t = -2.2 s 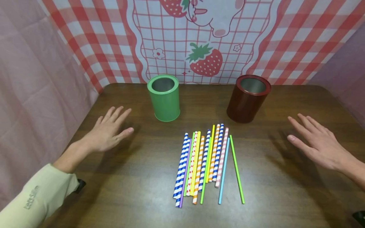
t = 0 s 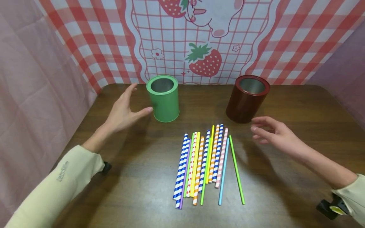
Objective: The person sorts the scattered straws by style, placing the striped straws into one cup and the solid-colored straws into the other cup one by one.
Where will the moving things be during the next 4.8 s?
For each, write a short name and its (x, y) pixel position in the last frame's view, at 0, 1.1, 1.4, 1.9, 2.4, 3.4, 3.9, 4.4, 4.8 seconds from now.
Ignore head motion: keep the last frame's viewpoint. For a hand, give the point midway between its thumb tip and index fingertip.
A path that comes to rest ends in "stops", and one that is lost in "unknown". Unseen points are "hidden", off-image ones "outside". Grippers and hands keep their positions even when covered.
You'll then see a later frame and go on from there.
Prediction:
pink and white striped straw: (222, 158) (222, 158) (222, 158) (224, 158) (229, 160) (215, 136) (203, 113) (185, 81) (175, 65)
left hand: (148, 96) (163, 87) (164, 86) (166, 86) stops
right hand: (256, 125) (232, 124) (228, 125) (227, 127) (228, 128) (217, 100) (208, 76) (203, 45) (196, 30)

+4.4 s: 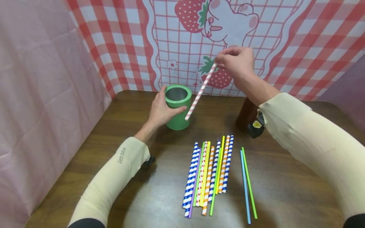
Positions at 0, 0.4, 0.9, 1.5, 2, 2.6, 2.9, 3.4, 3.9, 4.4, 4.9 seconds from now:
pink and white striped straw: (201, 91) (193, 75) (188, 72) (179, 87) (178, 94) (176, 94) (174, 91) (177, 88) stops
right hand: (219, 59) (214, 45) (207, 42) (190, 61) (181, 75) (178, 78) (178, 76) (185, 78) (200, 87) (212, 101) (223, 117)

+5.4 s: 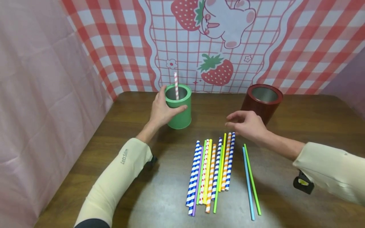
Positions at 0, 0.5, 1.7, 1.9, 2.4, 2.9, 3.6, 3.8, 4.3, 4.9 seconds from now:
blue and white striped straw: (230, 161) (230, 161) (228, 161) (229, 161) (229, 157) (222, 147) (212, 130) (211, 124) (204, 104) (198, 83)
right hand: (230, 122) (233, 133) (230, 137) (230, 137) (231, 132) (224, 121) (217, 104) (217, 98) (213, 80) (210, 59)

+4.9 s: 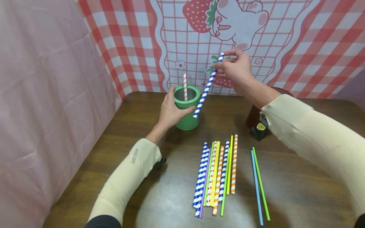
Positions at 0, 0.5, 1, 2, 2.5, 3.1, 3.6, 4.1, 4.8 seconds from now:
blue and white striped straw: (209, 85) (206, 74) (206, 69) (196, 79) (193, 87) (192, 92) (191, 92) (190, 89) (190, 89)
right hand: (221, 61) (221, 50) (222, 47) (205, 60) (198, 72) (196, 80) (196, 81) (201, 78) (215, 86)

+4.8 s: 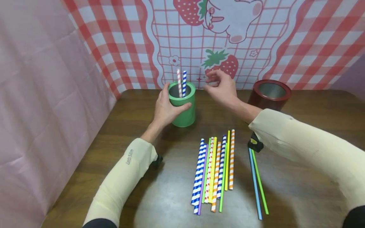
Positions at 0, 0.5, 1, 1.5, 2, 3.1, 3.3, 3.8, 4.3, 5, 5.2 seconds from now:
orange and white striped straw: (232, 159) (232, 159) (232, 159) (232, 159) (232, 159) (234, 160) (234, 160) (237, 159) (236, 156) (226, 139) (222, 134)
right hand: (209, 81) (220, 91) (228, 105) (232, 116) (235, 128) (235, 137) (235, 137) (236, 136) (236, 131) (227, 115) (224, 109)

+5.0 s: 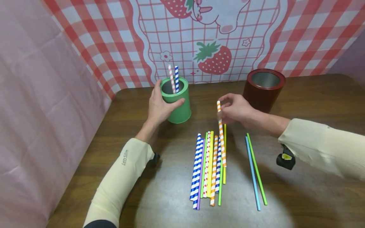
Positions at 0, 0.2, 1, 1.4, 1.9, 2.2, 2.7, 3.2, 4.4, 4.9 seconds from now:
orange and white striped straw: (221, 134) (216, 128) (201, 98) (197, 86) (193, 74) (192, 68) (190, 62) (190, 57) (187, 58) (186, 59)
right hand: (221, 109) (217, 103) (209, 71) (205, 60) (204, 49) (204, 43) (204, 36) (206, 33) (202, 37) (201, 39)

